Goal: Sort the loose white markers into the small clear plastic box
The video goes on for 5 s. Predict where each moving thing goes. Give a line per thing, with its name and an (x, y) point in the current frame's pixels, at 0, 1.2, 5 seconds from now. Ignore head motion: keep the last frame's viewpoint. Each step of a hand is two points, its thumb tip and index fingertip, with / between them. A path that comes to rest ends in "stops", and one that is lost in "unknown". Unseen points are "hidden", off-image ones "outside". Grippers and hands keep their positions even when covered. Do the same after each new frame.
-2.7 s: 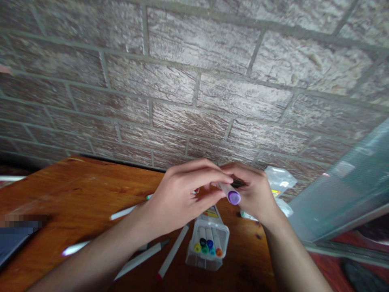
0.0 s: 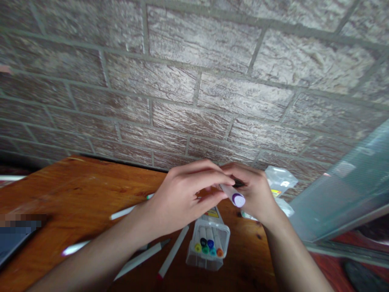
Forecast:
white marker with purple ends: (229, 191) (229, 191) (235, 183)
left hand: (226, 190)/(233, 188) (224, 189)/(234, 188) (227, 192)/(234, 180)

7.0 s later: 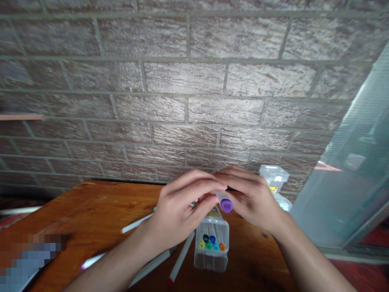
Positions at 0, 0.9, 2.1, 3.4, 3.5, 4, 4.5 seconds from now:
white marker with purple ends: (222, 198) (231, 181) (224, 204) (224, 208) (224, 208) (231, 188) (231, 180)
left hand: (214, 192)/(227, 189) (216, 188)/(213, 181) (223, 197)/(218, 198) (223, 196)/(219, 195) (223, 196)/(218, 195) (220, 192)/(216, 189) (212, 184)/(211, 177)
right hand: (215, 194)/(205, 185) (228, 188)/(232, 179) (223, 208)/(217, 204) (223, 210)/(218, 205) (222, 210)/(218, 205) (237, 197)/(235, 187) (248, 189)/(243, 182)

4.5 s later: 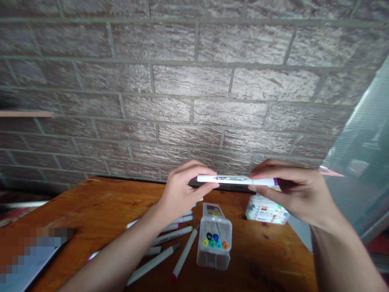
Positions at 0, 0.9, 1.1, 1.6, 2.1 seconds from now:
white marker with purple ends: (236, 180) (274, 234) (263, 259) (235, 251) (223, 242)
left hand: (217, 183)/(217, 177) (227, 205)/(227, 198) (223, 198)/(225, 197) (222, 195)/(224, 195) (222, 195)/(223, 194)
right hand: (252, 188)/(248, 181) (300, 245)/(297, 242) (285, 281)/(285, 274) (246, 266)/(238, 259) (224, 252)/(221, 246)

